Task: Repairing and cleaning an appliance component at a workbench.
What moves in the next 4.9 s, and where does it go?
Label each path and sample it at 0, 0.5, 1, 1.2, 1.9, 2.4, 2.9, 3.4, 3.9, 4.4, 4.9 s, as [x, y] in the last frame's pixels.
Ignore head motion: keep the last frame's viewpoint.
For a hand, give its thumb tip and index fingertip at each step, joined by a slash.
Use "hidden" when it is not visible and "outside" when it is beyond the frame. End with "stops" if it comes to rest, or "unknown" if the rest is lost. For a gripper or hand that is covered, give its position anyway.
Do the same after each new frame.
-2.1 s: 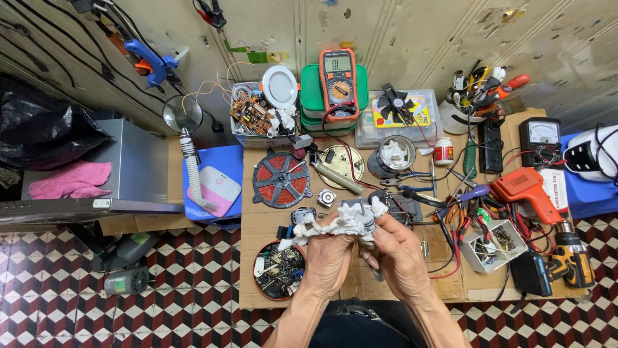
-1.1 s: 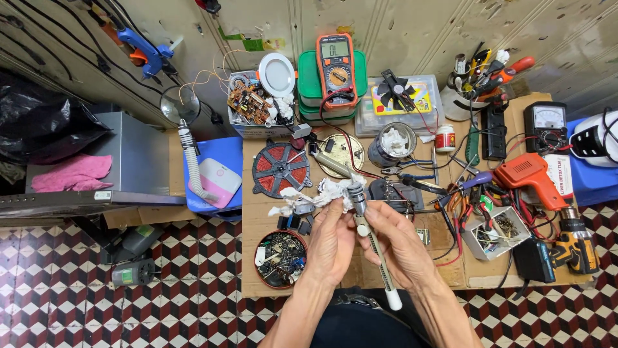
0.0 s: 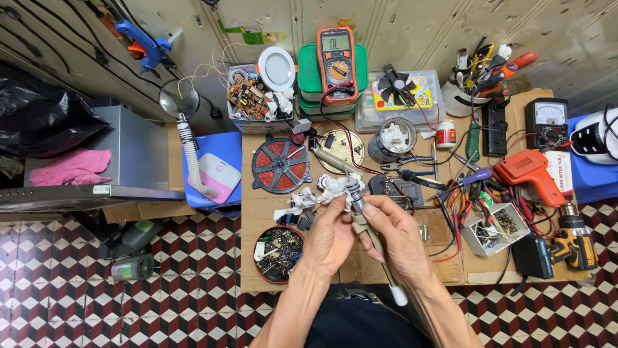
metal plunger with spring rod: [372, 242] [378, 241] [383, 235] [380, 233] [383, 232] [369, 236] [366, 227] [367, 213] [367, 235] [369, 240] [367, 219]
left hand: [341, 198]/[349, 192] [341, 192]/[350, 191] [338, 196]/[343, 191] [344, 198]/[355, 197] [328, 191]/[337, 190] [329, 190]/[341, 190] [324, 189]/[340, 189] [341, 195]/[349, 190] [345, 212]/[349, 209] [345, 207]/[350, 206] [335, 200]/[345, 195]
right hand: [369, 208]/[357, 206] [383, 202]/[361, 208] [391, 199]/[372, 208] [387, 200]/[367, 208] [395, 196]/[374, 201] [365, 212]/[359, 205] [357, 211]/[354, 206] [349, 213]/[361, 199] [376, 220]/[360, 213] [379, 219]/[361, 218] [363, 216]/[363, 204]

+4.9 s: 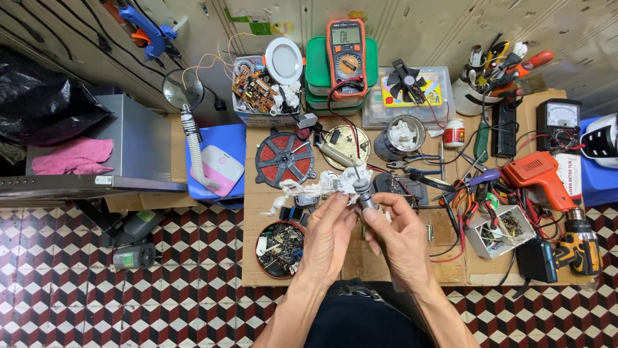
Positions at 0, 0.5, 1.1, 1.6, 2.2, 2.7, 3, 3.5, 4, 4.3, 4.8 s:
metal plunger with spring rod: [373, 217] [373, 207] [373, 210] [369, 220] [375, 235] [373, 224] [382, 236] [380, 244] [382, 245] [381, 242] [383, 240]
crumpled white tissue: [333, 185] [324, 189] [336, 187] [338, 181] [342, 183] [344, 184] [345, 184] [343, 187] [344, 190] [343, 189] [350, 194]
left hand: [341, 196]/[352, 191] [345, 196]/[354, 192] [343, 200]/[349, 195] [344, 195]/[346, 194] [341, 194]/[349, 189] [349, 199]/[352, 198] [350, 201]/[357, 200] [351, 201]/[361, 204] [351, 202]/[357, 206] [353, 201]/[359, 205] [356, 209]/[364, 210]
right hand: [369, 213]/[369, 201] [364, 214]/[372, 200] [368, 221]/[372, 205] [372, 207]/[361, 206] [368, 205]/[362, 206] [372, 201]/[366, 213] [377, 200]/[366, 213] [377, 200]/[358, 207] [379, 201]/[361, 211] [384, 198]/[360, 212] [384, 210]/[370, 218]

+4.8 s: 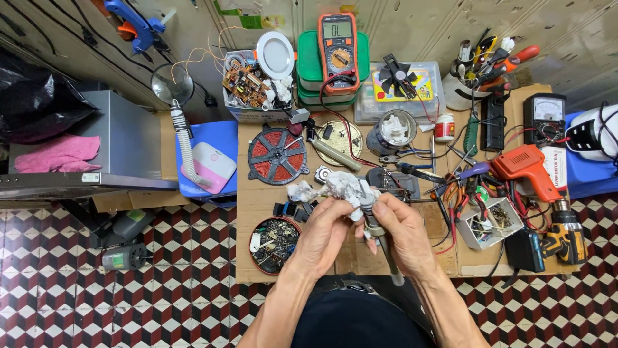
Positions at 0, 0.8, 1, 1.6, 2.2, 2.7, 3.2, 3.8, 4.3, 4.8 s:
metal plunger with spring rod: [379, 234] [399, 234] [401, 235] [384, 239] [380, 239] [374, 257] [300, 259] [192, 335] [191, 343] [229, 301]
crumpled white tissue: [346, 189] [362, 196] [356, 198] [346, 203] [322, 212] [340, 254] [298, 278] [207, 339] [198, 341] [232, 289]
round red tin of small parts: [275, 246] [275, 246] [275, 246] [275, 246] [275, 246] [275, 246] [275, 246] [257, 255] [246, 286] [260, 252]
left hand: [351, 204]/[360, 204] [357, 203]/[366, 199] [356, 206]/[360, 202] [352, 209]/[366, 200] [325, 222]/[335, 221] [338, 257]/[339, 246] [312, 275]/[309, 267] [199, 326]/[212, 333] [197, 337]/[209, 342] [238, 300]/[238, 308]
right hand: [379, 204]/[366, 213] [421, 214]/[391, 218] [422, 210]/[394, 216] [400, 210]/[375, 215] [374, 245]/[379, 219] [370, 259]/[376, 234] [294, 259]/[294, 236] [277, 247]/[284, 241] [267, 274]/[271, 275] [283, 239]/[280, 231]

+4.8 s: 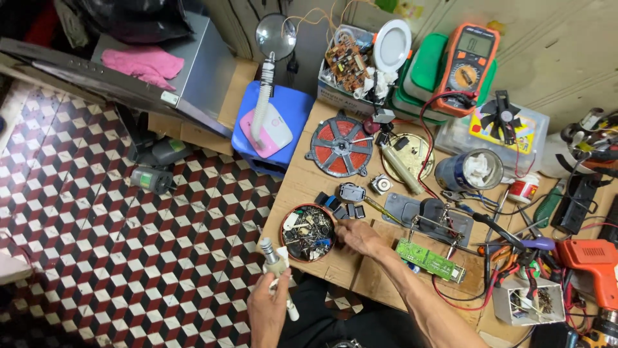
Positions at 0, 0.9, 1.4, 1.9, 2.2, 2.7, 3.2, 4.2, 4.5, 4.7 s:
metal plunger with spring rod: [277, 271] [445, 229] [453, 258] [447, 277] [475, 287] [493, 294] [526, 310] [458, 303] [511, 306] [538, 315]
crumpled white tissue: [283, 261] [430, 254] [454, 277] [457, 270] [482, 281] [501, 288] [530, 330] [465, 296] [516, 297] [543, 307]
round red tin of small parts: [308, 233] [324, 225] stops
orange soldering gun: [591, 261] [591, 261] [591, 261] [584, 244] [566, 230] [539, 217] stops
left hand: [287, 274]/[282, 281] [447, 249]/[437, 242] [467, 274]/[456, 262] [459, 289]/[451, 272] [487, 300]/[477, 287] [512, 310]/[494, 297] [542, 325]/[525, 310] [472, 316]/[464, 305] [528, 318]/[513, 307] [555, 329]/[540, 324]
right hand: [339, 232]/[336, 221] [539, 342]/[532, 330] outside [615, 278]/[604, 272] outside/[604, 253] [608, 246]/[600, 232] outside outside outside outside

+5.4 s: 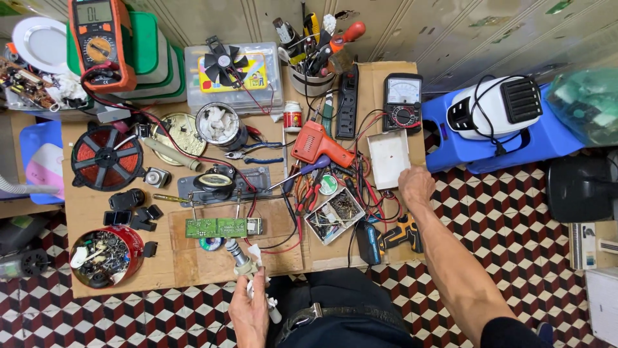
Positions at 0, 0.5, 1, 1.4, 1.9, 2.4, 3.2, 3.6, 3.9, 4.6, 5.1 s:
metal plunger with spring rod: [247, 269] [252, 265] [250, 262] [254, 255] [257, 258] [257, 250] [238, 257] [219, 274] [204, 299] [190, 307] [197, 290]
crumpled white tissue: [255, 255] [260, 250] [258, 251] [262, 245] [267, 247] [263, 237] [246, 247] [225, 263] [213, 287] [199, 313] [198, 311]
orange soldering gun: [320, 145] [320, 145] [320, 145] [320, 145] [320, 145] [320, 145] [320, 145] [320, 145] [314, 148] [317, 147] [307, 163]
white box of screws: [334, 216] [334, 216] [330, 219] [334, 231] [391, 178] [400, 154] [393, 160] [390, 155] stops
left hand: [259, 274]/[259, 268] [264, 272]/[266, 272] [261, 269]/[264, 264] [264, 264]/[267, 264] [268, 264]/[271, 264] [266, 257]/[268, 260] [250, 263]/[251, 266] [231, 277]/[237, 277] [217, 301]/[226, 302] [200, 308]/[209, 312] [204, 304]/[203, 304]
right hand: [406, 168]/[411, 173] [403, 178]/[405, 177] [328, 238]/[330, 251] [340, 247]/[338, 253] [407, 192]/[405, 197] [414, 161]/[413, 159] [400, 181]/[410, 175] [348, 177]/[354, 167] [328, 170]/[332, 145] [327, 169]/[335, 142] [198, 294]/[201, 273]

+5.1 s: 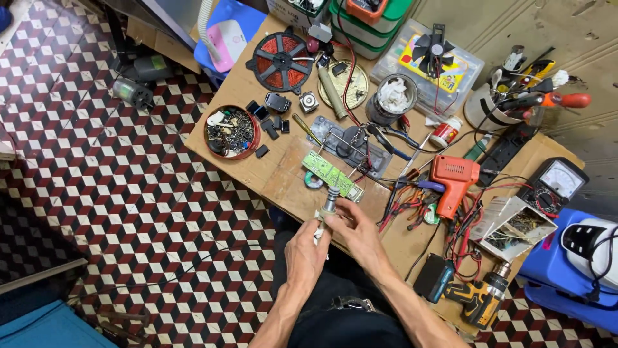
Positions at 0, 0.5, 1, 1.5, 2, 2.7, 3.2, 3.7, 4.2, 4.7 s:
metal plunger with spring rod: [326, 215] [334, 203] [302, 225] [220, 223] outside outside outside outside outside outside
crumpled white tissue: [318, 230] [302, 202] [255, 217] [204, 245] outside outside outside outside outside outside
left hand: [329, 228]/[322, 228] [292, 202]/[302, 205] [250, 205]/[262, 203] [207, 225]/[213, 214] outside outside outside outside outside outside
right hand: [329, 218]/[331, 204] [342, 193]/[339, 185] [294, 218]/[299, 206] [224, 229]/[231, 195] outside/[120, 332] outside outside outside outside outside

